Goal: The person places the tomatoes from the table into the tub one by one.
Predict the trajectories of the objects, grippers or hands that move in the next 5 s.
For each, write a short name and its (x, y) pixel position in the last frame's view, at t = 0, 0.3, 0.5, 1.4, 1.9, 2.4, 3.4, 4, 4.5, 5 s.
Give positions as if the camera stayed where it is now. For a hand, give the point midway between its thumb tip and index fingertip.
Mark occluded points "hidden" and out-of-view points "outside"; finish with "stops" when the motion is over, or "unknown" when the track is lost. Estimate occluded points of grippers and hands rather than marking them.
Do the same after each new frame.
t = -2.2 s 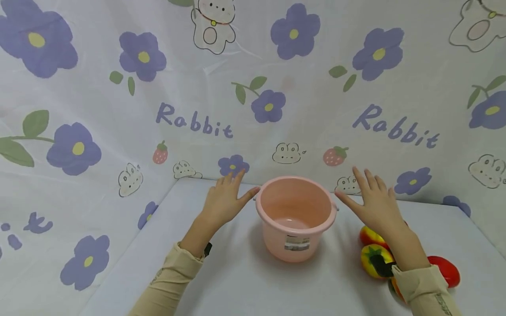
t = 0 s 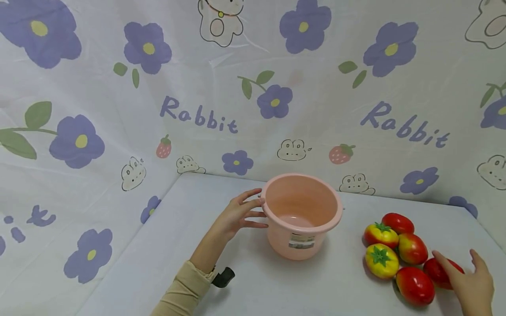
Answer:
red oval tomato: (443, 272) (443, 272) (444, 272) (449, 257) (433, 234) (410, 210) (368, 182) (339, 168) (324, 165) (310, 163)
right hand: (445, 245) (440, 247) (435, 246) (443, 232) (427, 209) (402, 187) (361, 161) (333, 152) (318, 149) (305, 147)

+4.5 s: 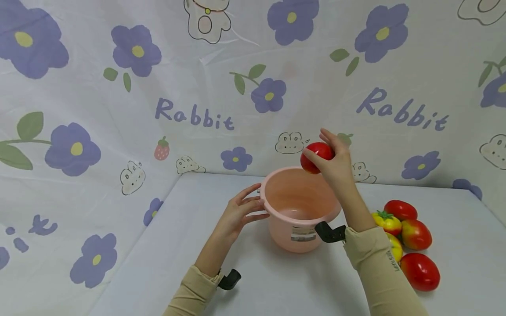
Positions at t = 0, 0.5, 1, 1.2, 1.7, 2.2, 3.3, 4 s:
red oval tomato: (317, 157) (304, 156) (290, 157) (288, 159) (287, 210) stops
right hand: (313, 142) (299, 141) (287, 142) (285, 143) (285, 145) (295, 147) (342, 155) (378, 176)

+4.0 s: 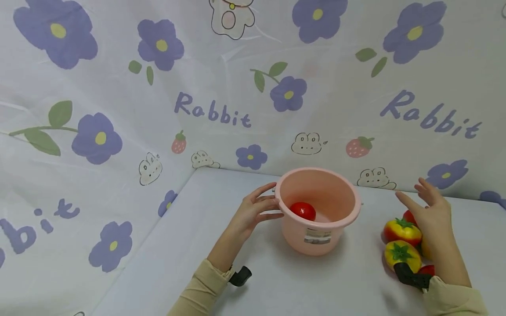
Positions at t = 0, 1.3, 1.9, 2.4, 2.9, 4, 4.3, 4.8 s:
red and yellow tomato: (426, 248) (426, 248) (437, 246) (439, 244) (442, 229) (400, 183) (388, 177) (368, 168)
right hand: (400, 182) (434, 222) (429, 223) (432, 221) (435, 208) (392, 166) unknown

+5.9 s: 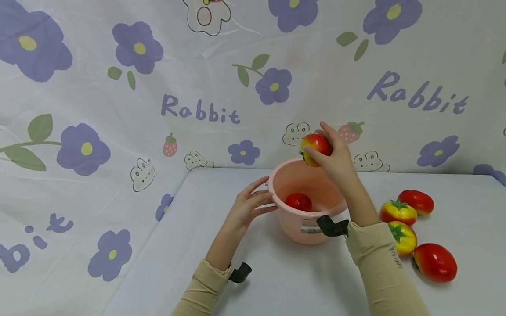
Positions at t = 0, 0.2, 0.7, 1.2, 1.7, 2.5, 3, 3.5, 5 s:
red and yellow tomato: (315, 149) (310, 150) (298, 152) (291, 154) (321, 208) stops
right hand: (313, 138) (307, 138) (296, 139) (290, 141) (294, 143) (322, 150) (338, 155) (355, 160) (396, 187)

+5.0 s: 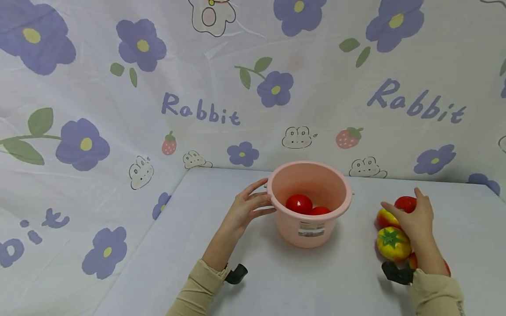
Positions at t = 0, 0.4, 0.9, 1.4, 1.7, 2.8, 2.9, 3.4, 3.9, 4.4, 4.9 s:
red oval tomato: (407, 205) (407, 205) (407, 205) (411, 207) (411, 207) (412, 200) (412, 198) (407, 184) (390, 166) (362, 156) (340, 152)
right hand: (394, 193) (399, 194) (408, 197) (410, 196) (410, 197) (413, 190) (413, 188) (408, 174) (390, 157) (364, 148) (343, 144)

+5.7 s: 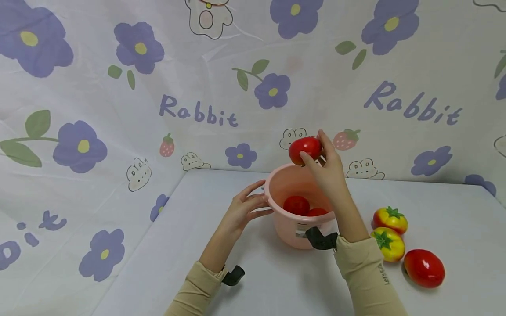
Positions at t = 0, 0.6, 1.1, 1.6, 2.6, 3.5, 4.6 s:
red oval tomato: (305, 151) (288, 158) (296, 213) stops
right hand: (310, 144) (293, 150) (293, 154) (305, 155) (343, 157) (369, 171) (392, 192)

